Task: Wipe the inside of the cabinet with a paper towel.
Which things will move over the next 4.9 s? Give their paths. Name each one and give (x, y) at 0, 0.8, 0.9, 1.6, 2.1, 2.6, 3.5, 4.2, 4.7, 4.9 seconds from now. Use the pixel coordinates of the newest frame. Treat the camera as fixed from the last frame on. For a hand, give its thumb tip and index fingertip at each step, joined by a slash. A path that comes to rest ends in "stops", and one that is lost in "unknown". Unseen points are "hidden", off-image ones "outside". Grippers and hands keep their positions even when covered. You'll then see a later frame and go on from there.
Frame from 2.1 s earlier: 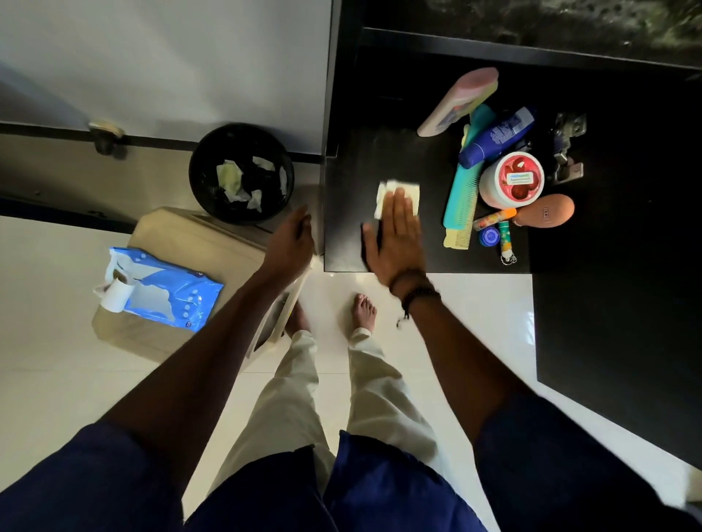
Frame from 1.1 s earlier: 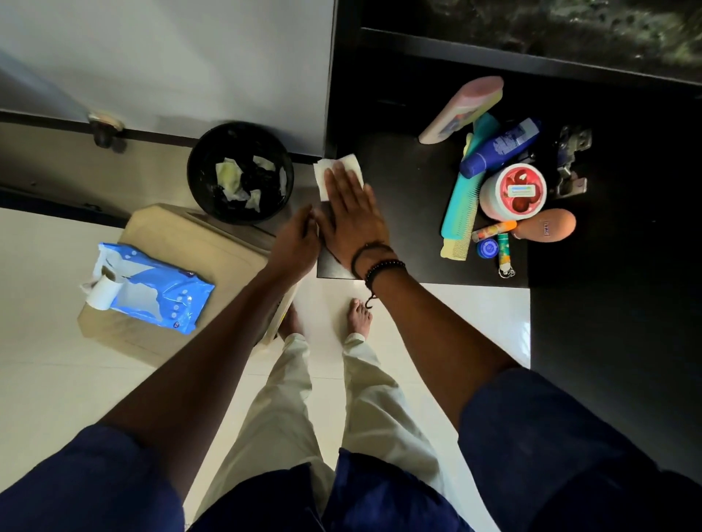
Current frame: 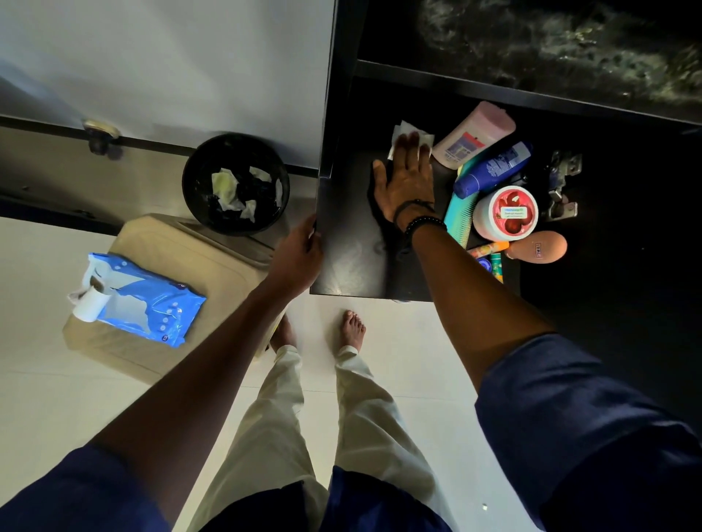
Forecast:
white wet wipe: (410, 138) (358, 214) (393, 231) (411, 217) (380, 270) (340, 270) (325, 238) (343, 196) (366, 139) (405, 132)
left hand: (316, 234)/(330, 221) (310, 240)/(328, 223) (307, 241)/(326, 222) (297, 257)/(303, 240) (300, 250)/(301, 240) (290, 238)/(296, 245) (296, 219)/(303, 235) (302, 207)/(310, 224) stops
right hand: (378, 167)/(401, 140) (342, 254)/(358, 223) (366, 264)/(388, 240) (374, 239)/(406, 214) (346, 301)/(372, 274) (340, 310)/(347, 279) (299, 287)/(322, 246) (326, 232)/(349, 199) (352, 176)/(364, 138) (383, 157)/(406, 126)

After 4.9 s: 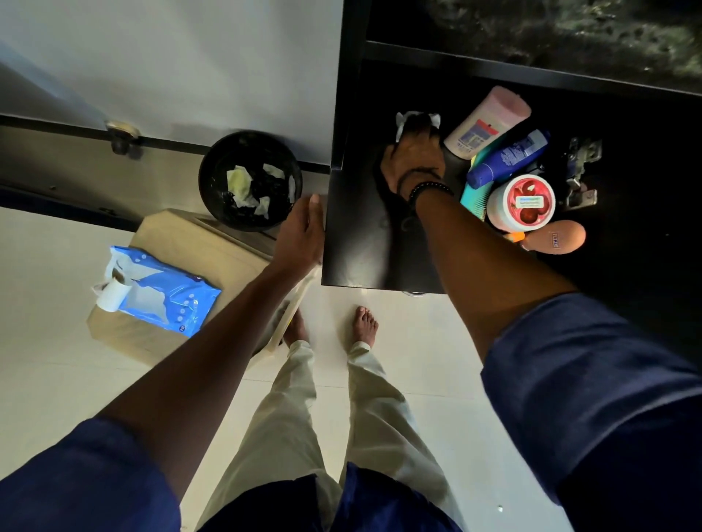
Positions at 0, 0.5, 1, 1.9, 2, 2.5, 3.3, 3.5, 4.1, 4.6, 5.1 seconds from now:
white wet wipe: (417, 122) (411, 123) (407, 154) (422, 237) (457, 211) (647, 46) outside outside outside outside (458, 22)
left hand: (316, 197)/(325, 214) (326, 200)/(331, 216) (327, 207)/(334, 221) (372, 249)/(362, 228) (410, 225)/(399, 200) (597, 70)/(610, 6) (429, 58)/outside (379, 60)/outside (366, 48)/outside (360, 38)/outside (351, 27)/outside
right hand: (394, 148)/(418, 116) (389, 154)/(403, 117) (392, 183)/(401, 153) (445, 247)/(445, 216) (490, 222)/(488, 188) (649, 78)/(661, 20) (557, 57)/outside (436, 52)/outside (512, 57)/outside outside (518, 113)/(496, 58)

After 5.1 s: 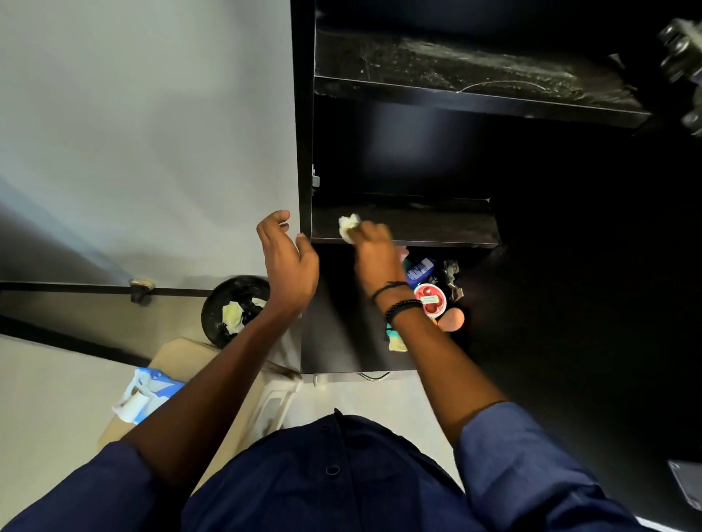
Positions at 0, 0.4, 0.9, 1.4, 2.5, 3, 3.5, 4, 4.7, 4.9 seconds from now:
white wet wipe: (349, 227) (436, 201) (466, 203) (319, 208) (409, 213) (485, 209) (317, 202) (481, 225) (580, 5) (582, 52)
left hand: (303, 238)/(289, 215) (310, 244)/(297, 211) (304, 239)/(297, 207) (293, 250)/(299, 215) (307, 256)/(299, 222) (305, 251)/(303, 220) (308, 254)/(310, 225) (335, 257)/(320, 223) (362, 79)/outside (360, 46)/outside
right hand: (382, 257)/(369, 237) (414, 230)/(421, 207) (461, 228)/(467, 210) (325, 236)/(317, 219) (412, 242)/(415, 219) (465, 232)/(483, 223) (324, 224)/(316, 208) (478, 244)/(481, 230) (600, 4)/outside (591, 58)/(590, 84)

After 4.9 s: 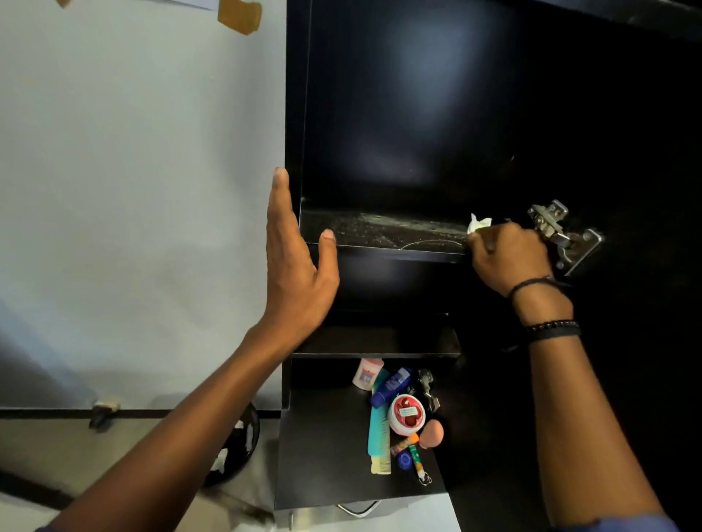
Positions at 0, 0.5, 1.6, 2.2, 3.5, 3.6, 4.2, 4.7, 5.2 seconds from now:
white wet wipe: (478, 225) (343, 217) (359, 206) (446, 230) (315, 216) (317, 233) (310, 210) (309, 198) (314, 215)
left hand: (328, 230)/(283, 175) (301, 219)/(278, 178) (291, 220)/(279, 180) (294, 217)/(280, 181) (279, 225)/(278, 190) (271, 225)/(278, 187) (276, 229)/(278, 191) (277, 226)/(278, 190) (312, 221)/(292, 172)
right hand: (484, 230)/(489, 243) (375, 236)/(370, 231) (364, 226)/(359, 205) (454, 245)/(444, 236) (323, 267)/(311, 225) (333, 284)/(314, 244) (315, 251)/(301, 218) (313, 233)/(306, 223) (306, 246)/(307, 221)

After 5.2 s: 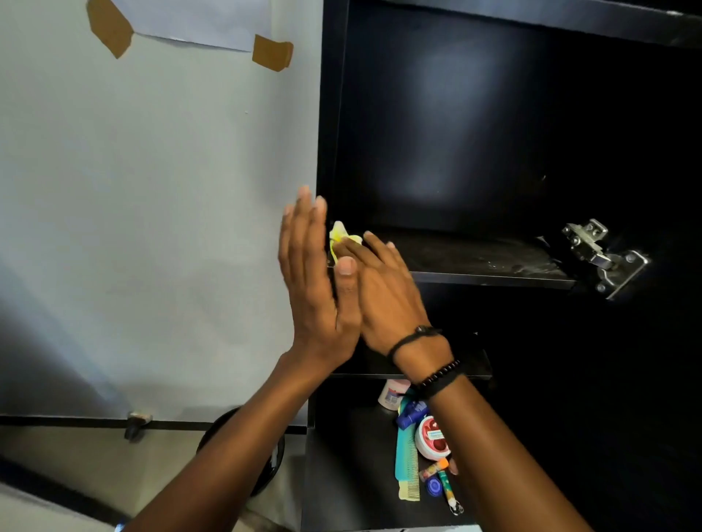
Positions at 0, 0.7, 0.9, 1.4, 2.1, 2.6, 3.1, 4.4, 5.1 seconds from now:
white wet wipe: (342, 239) (554, 253) (488, 245) (550, 249) (465, 231) (395, 242) (390, 263) outside outside
left hand: (342, 249)/(323, 201) (447, 278)/(428, 239) (442, 278)/(426, 239) (432, 276)/(420, 241) (374, 243)/(376, 215) (364, 239)/(370, 212) (387, 246)/(392, 212) (331, 31)/outside (336, 32)/outside
right hand: (335, 270)/(335, 244) (527, 263)/(535, 281) (494, 268)/(498, 275) (531, 271)/(544, 274) (455, 243)/(454, 241) (395, 267)/(394, 251) (390, 281)/(373, 257) outside outside

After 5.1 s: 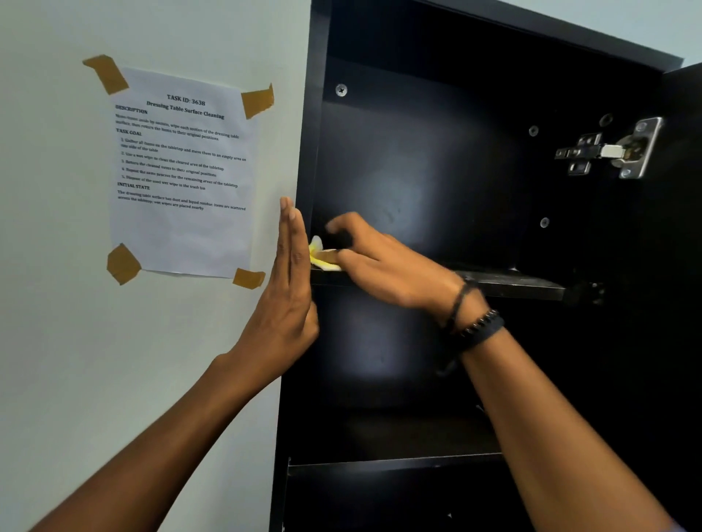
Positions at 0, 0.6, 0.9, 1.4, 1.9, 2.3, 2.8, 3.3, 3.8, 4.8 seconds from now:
white wet wipe: (321, 256) (356, 258) (315, 251) (315, 252) (327, 258) (495, 274) (496, 268) (442, 263) (407, 261) (461, 269)
left hand: (297, 294)/(292, 211) (300, 294)/(293, 213) (297, 294)/(291, 215) (295, 298)/(293, 215) (349, 244)/(320, 186) (416, 237)/(398, 261) (391, 254)/(381, 265) (389, 256)/(384, 256) (390, 257)/(393, 257) (385, 257)/(386, 261)
right hand: (344, 249)/(337, 233) (384, 253)/(387, 242) (313, 257)/(319, 244) (317, 261)/(327, 243) (329, 258)/(339, 276) (506, 271)/(521, 291) (501, 262)/(504, 285) (452, 259)/(456, 281) (421, 257)/(429, 276) (483, 268)/(457, 267)

